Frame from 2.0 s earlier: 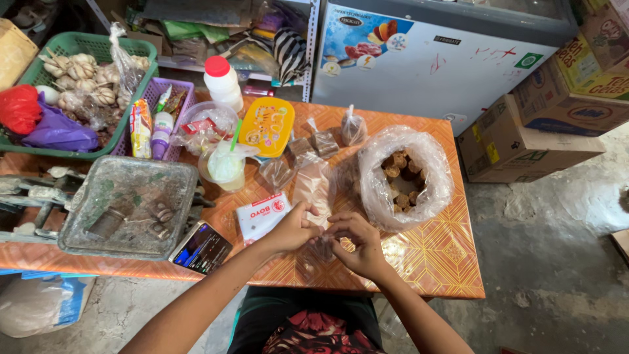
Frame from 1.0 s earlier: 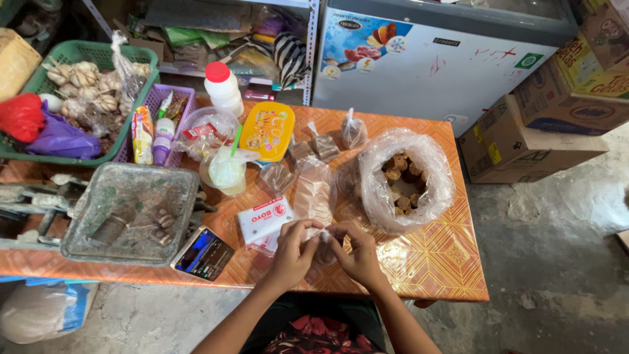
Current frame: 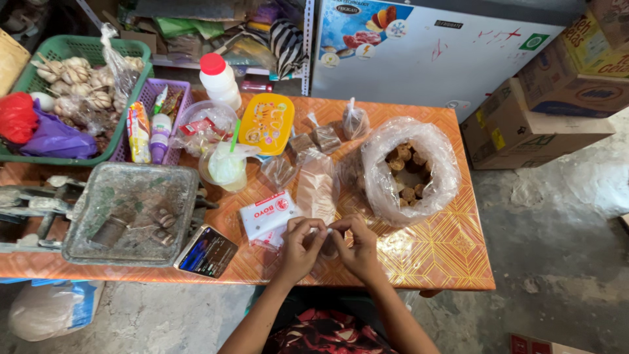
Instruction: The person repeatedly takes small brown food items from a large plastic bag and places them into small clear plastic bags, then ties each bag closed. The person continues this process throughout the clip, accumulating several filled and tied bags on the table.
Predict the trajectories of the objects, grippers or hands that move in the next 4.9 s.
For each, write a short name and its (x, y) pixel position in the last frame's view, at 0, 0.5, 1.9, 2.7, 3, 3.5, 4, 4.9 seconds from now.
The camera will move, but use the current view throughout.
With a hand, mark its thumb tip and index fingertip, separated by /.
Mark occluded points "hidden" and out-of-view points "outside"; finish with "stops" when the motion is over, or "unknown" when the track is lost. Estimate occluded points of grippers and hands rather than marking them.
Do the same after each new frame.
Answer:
small clear bag of brown pieces: (325, 245) (325, 246) (324, 245) (326, 250) (325, 250) (325, 249) (374, 88) (381, 117)
small clear plastic bag: (316, 188) (316, 188) (316, 188) (316, 188) (316, 188) (316, 188) (310, 198) (307, 199)
left hand: (327, 232)/(324, 229) (325, 236)/(323, 229) (328, 241)/(322, 236) (339, 239)/(327, 248) (340, 241)/(327, 248) (338, 238)/(327, 244) (298, 239)/(289, 231) (286, 239)/(284, 237)
right hand: (333, 231)/(335, 226) (335, 236)/(335, 232) (331, 242)/(335, 235) (333, 241)/(338, 243) (334, 238)/(337, 244) (331, 239)/(334, 243) (394, 63)/(399, 68) (381, 92)/(392, 90)

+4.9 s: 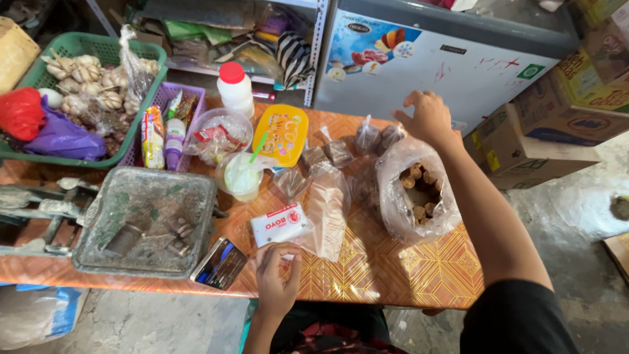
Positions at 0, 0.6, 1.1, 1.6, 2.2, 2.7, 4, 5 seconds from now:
small clear plastic bag: (322, 216) (323, 217) (360, 185) (352, 237) (356, 253) (361, 267) (353, 267) (334, 252)
left hand: (298, 256)/(297, 254) (306, 251)/(295, 232) (347, 214)/(329, 188) (329, 238)/(324, 239) (357, 260)/(352, 258) (355, 257)/(356, 260) (338, 259)/(336, 238) (335, 249)/(330, 239)
right hand: (395, 115)/(406, 113) (338, 175)/(343, 159) (407, 182)/(414, 167) (430, 232)/(438, 229) (357, 272)/(365, 249) (373, 264)/(383, 248) (373, 276)/(377, 254) (429, 218)/(423, 217)

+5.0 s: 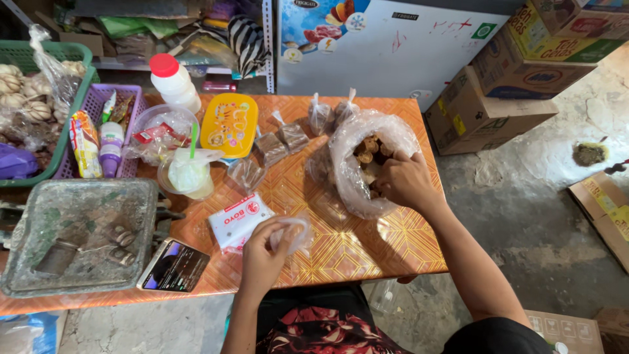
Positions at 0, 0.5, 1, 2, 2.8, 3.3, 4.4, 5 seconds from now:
small clear plastic bag: (294, 236) (294, 234) (305, 233) (306, 253) (306, 245) (305, 244) (312, 243) (308, 235)
brown cylindrical food piece: hidden hidden (329, 207) hidden (307, 250) (306, 248) hidden hidden
brown cylindrical food piece: hidden hidden hidden hidden (365, 154) (350, 185) (315, 231) (310, 230)
left hand: (291, 232)/(286, 224) (292, 230)/(289, 222) (305, 237)/(301, 221) (299, 224)/(305, 213) (302, 236)/(301, 224) (293, 236)/(299, 224) (303, 230)/(313, 214) (297, 234)/(307, 216)
right hand: (385, 188)/(381, 187) (377, 183)/(378, 175) (341, 217)/(343, 202) (306, 248)/(311, 247) (361, 156)/(372, 148) (359, 196)/(360, 175) (327, 234)/(315, 228) (364, 168)/(355, 158)

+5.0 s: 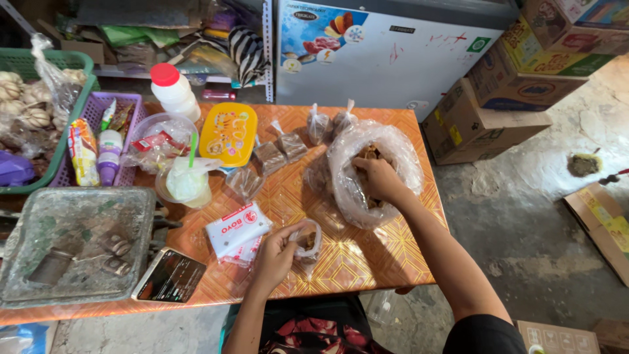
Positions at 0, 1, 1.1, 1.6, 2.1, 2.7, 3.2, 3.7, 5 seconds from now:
small clear plastic bag: (306, 245) (305, 247) (303, 252) (303, 260) (306, 261) (304, 246) (304, 247) (305, 247) (309, 257)
brown cylindrical food piece: hidden (329, 205) (306, 229) hidden hidden (303, 242) (303, 242) (303, 242) hidden
brown cylindrical food piece: hidden hidden hidden hidden hidden hidden hidden (375, 176) (305, 236)
right hand: (361, 178)/(353, 167) (338, 215)/(346, 195) (315, 236)/(319, 217) (294, 252)/(294, 241) (313, 256)/(300, 246) (383, 183)/(384, 183) (379, 179)/(388, 178) (379, 185)/(377, 172) (312, 243)/(304, 227)

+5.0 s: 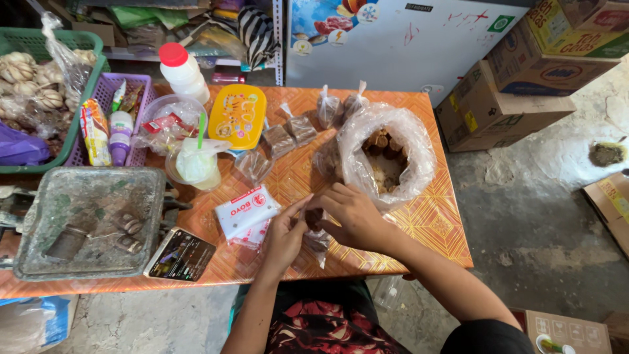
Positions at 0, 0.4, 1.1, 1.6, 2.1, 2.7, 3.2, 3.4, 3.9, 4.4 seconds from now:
small clear plastic bag: (316, 239) (314, 238) (305, 240) (312, 231) (310, 218) (311, 228) (298, 217) (301, 216) (302, 216) (305, 237)
left hand: (304, 224)/(310, 197) (306, 214)/(314, 195) (310, 209)/(317, 188) (299, 215)/(293, 186) (307, 237)/(294, 213) (277, 227)/(316, 214) (278, 222)/(305, 217) (288, 222)/(313, 214) (272, 217)/(303, 204) (300, 234)/(298, 217)
right hand: (320, 224)/(313, 207) (322, 221)/(307, 211) (323, 241)/(321, 234) (317, 226)/(322, 226) (341, 192)/(338, 205) (308, 222)/(321, 213) (297, 223)/(302, 202) (300, 209)/(296, 199) (307, 202)/(308, 195) (309, 226)/(310, 219)

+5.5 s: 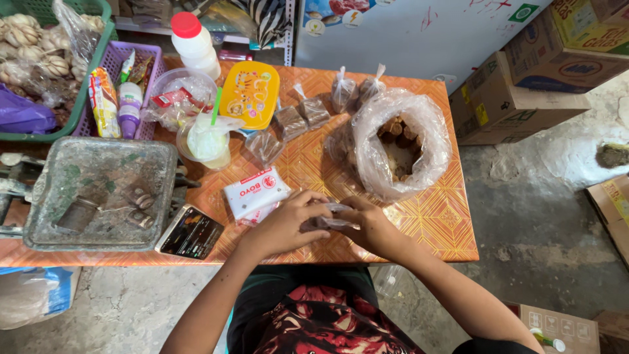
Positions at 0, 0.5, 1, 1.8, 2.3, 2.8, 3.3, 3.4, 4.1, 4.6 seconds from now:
small clear plastic bag: (328, 218) (330, 217) (332, 216) (321, 210) (326, 211) (338, 217) (337, 236) (339, 229) (313, 240) (295, 256)
left hand: (325, 234)/(327, 217) (324, 215)/(317, 205) (331, 219)/(338, 217) (337, 227)/(318, 183) (339, 221)/(330, 200) (348, 251)/(333, 188) (339, 249)/(347, 208) (338, 253)/(351, 224) (315, 200)/(317, 212) (320, 225)/(323, 235)
right hand: (338, 230)/(330, 218) (346, 224)/(357, 215) (345, 227)/(344, 214) (324, 215)/(334, 208) (323, 207)/(334, 200) (339, 216)/(352, 219) (335, 234)/(349, 230) (333, 227)/(348, 223) (334, 162)/(333, 161) (333, 231)/(301, 213)

